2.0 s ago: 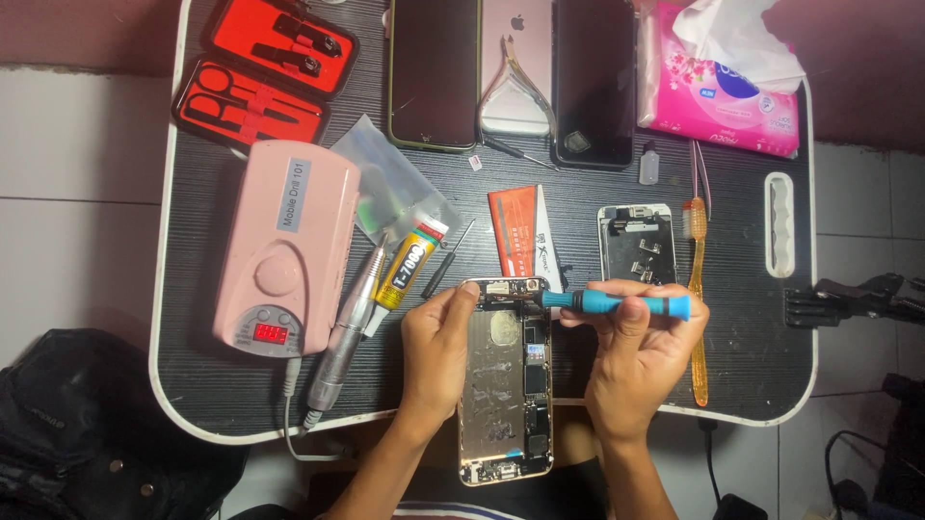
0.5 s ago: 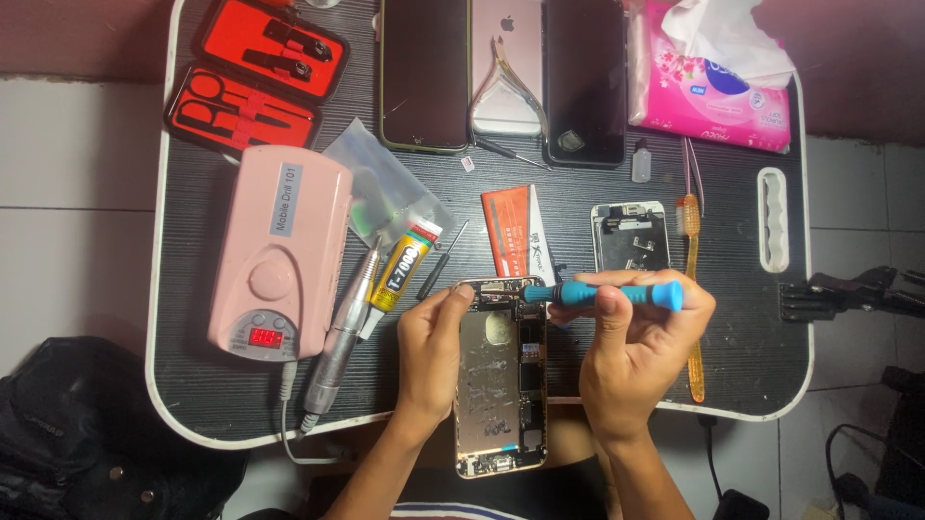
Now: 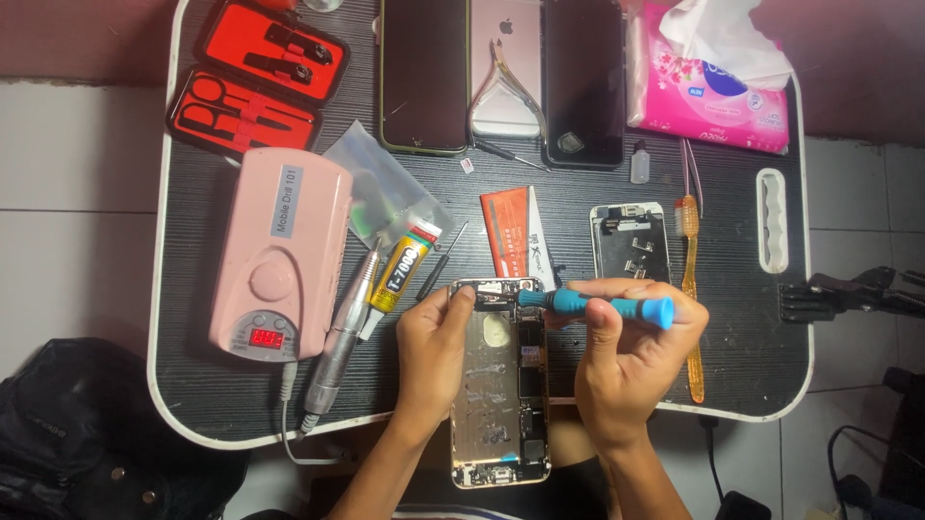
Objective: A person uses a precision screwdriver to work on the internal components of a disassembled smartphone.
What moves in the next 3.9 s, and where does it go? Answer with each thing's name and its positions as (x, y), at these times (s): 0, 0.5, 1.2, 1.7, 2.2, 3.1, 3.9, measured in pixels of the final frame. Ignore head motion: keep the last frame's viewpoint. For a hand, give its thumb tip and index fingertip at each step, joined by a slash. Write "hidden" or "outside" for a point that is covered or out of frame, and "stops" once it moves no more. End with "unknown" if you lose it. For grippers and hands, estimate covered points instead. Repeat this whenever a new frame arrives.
blue precision screwdriver: (578, 303) (590, 311) (583, 312) (580, 304) (587, 305) (578, 306) (556, 331)
right hand: (600, 306)/(635, 301) (615, 318)/(649, 318) (609, 319)/(643, 313) (611, 309)/(636, 301) (618, 312)/(646, 306) (602, 310)/(636, 302) (591, 360)/(531, 331)

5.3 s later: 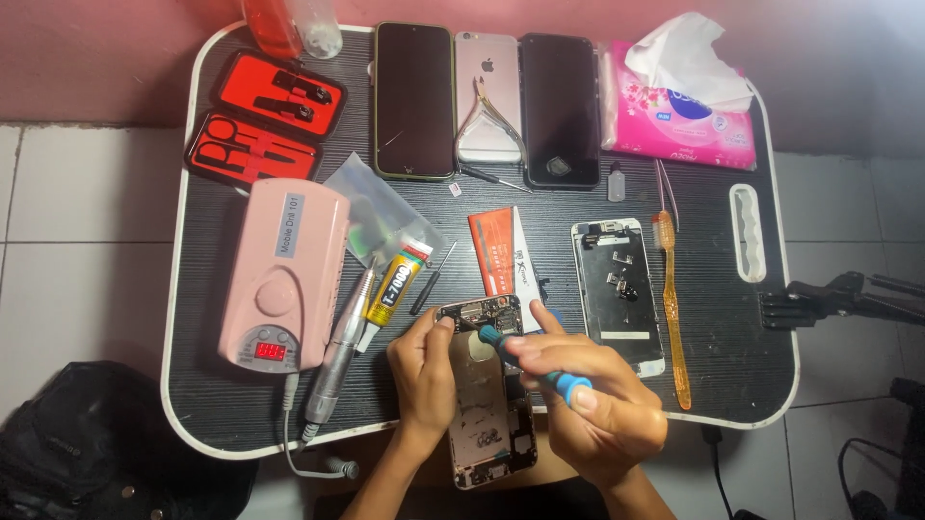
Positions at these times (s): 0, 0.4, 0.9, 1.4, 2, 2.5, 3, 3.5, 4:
blue precision screwdriver: (523, 355) (523, 364) (522, 367) (526, 371) (553, 354) (600, 359) (617, 338) (567, 353) (554, 356)
right hand: (545, 385)/(580, 405) (546, 400)/(581, 416) (568, 421)/(571, 418) (572, 420)/(549, 407) (559, 355)/(638, 385) (630, 367)/(722, 389) (654, 363)/(679, 364) (594, 374)/(617, 360) (573, 373)/(601, 367)

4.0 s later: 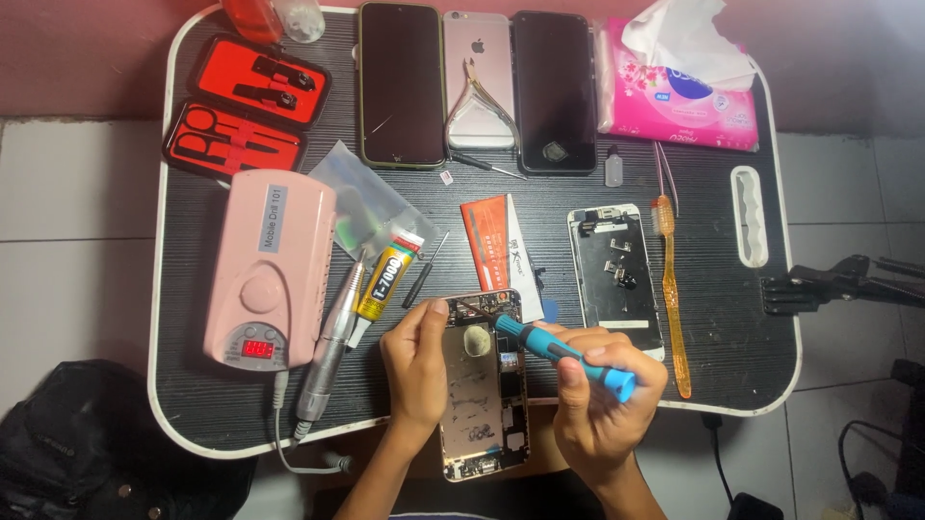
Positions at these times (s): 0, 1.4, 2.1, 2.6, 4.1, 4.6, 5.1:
blue precision screwdriver: (549, 347) (790, 381) (713, 366) (620, 325) (597, 170) (655, 210) (674, 251)
opened smartphone chassis: (483, 386) (447, 395) (442, 385) (440, 389) (446, 375) (444, 376) (450, 383)
left hand: (437, 302)/(426, 350) (409, 315)/(391, 307) (402, 312)/(397, 288) (405, 326)/(412, 340) (411, 316)/(423, 328) (410, 312)/(420, 332) (419, 309)/(410, 351)
right hand: (568, 364)/(598, 357) (843, 378)/(906, 417) (744, 369)/(813, 398) (635, 339)/(697, 373) (610, 184)/(668, 193) (705, 202)/(759, 220) (731, 246)/(777, 250)

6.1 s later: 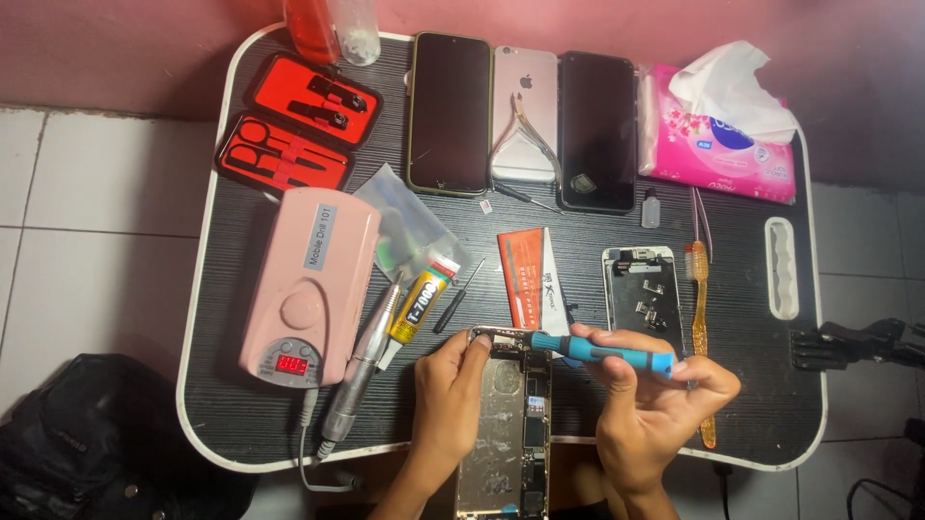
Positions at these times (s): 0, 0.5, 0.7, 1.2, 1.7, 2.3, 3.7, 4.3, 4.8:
blue precision screwdriver: (584, 350) (580, 349) (578, 349) (576, 351) (572, 354) (595, 344) (740, 421) (718, 461) (705, 473)
left hand: (483, 339)/(460, 379) (483, 339)/(461, 378) (481, 339)/(458, 379) (481, 338)/(462, 378) (483, 339)/(460, 379) (480, 338)/(463, 375) (476, 348)/(484, 336) stops
right hand: (617, 357)/(672, 375) (613, 356)/(669, 376) (609, 356)/(665, 374) (608, 360)/(664, 378) (602, 363)/(662, 383) (632, 348)/(684, 365) (705, 407)/(746, 381) (673, 409)/(684, 406) (665, 417)/(665, 389)

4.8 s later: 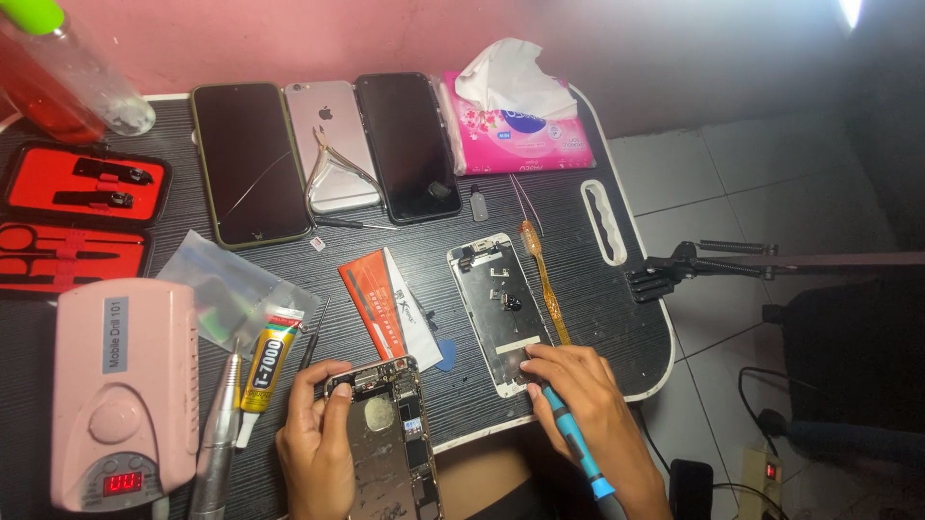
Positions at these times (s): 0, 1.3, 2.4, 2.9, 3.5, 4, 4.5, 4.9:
blue precision screwdriver: (569, 429) (576, 420) (597, 354) (644, 333) (640, 327) (610, 330) (592, 339) (518, 349)
right hand: (530, 391)/(522, 366) (539, 389)/(532, 344) (556, 329)/(569, 334) (613, 324)/(633, 303) (643, 318)/(727, 309) (608, 322)/(670, 324) (599, 333)/(659, 329) (532, 343)/(592, 340)

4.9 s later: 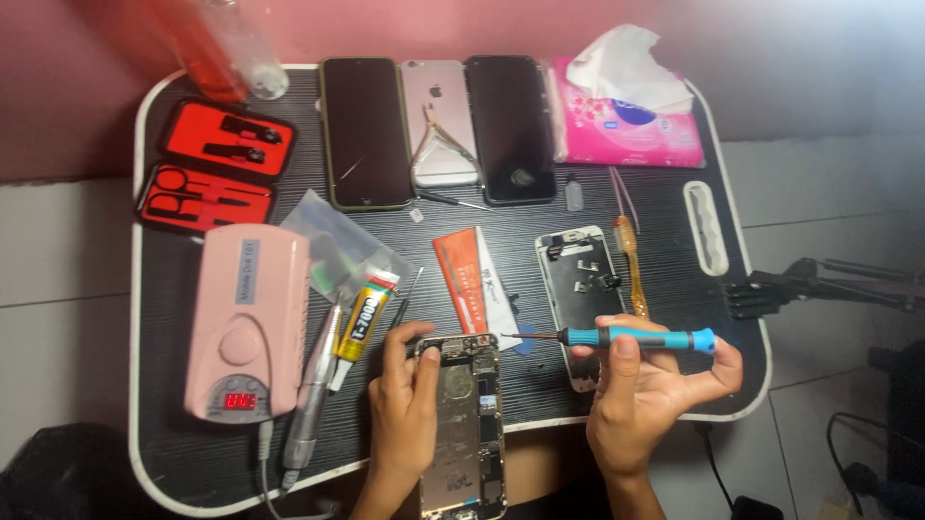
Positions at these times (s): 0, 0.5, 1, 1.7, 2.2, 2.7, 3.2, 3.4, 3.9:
blue precision screwdriver: (610, 337) (524, 348) (517, 345) (509, 343) (679, 338) (702, 362) (686, 383) (678, 392) (673, 419)
right hand: (626, 333)/(693, 339) (522, 347)/(589, 356) (517, 344)/(577, 349) (509, 342)/(568, 349) (686, 327)/(785, 349) (689, 355)/(711, 351) (673, 373)/(660, 366) (636, 371)/(659, 365) (634, 389)/(646, 382)

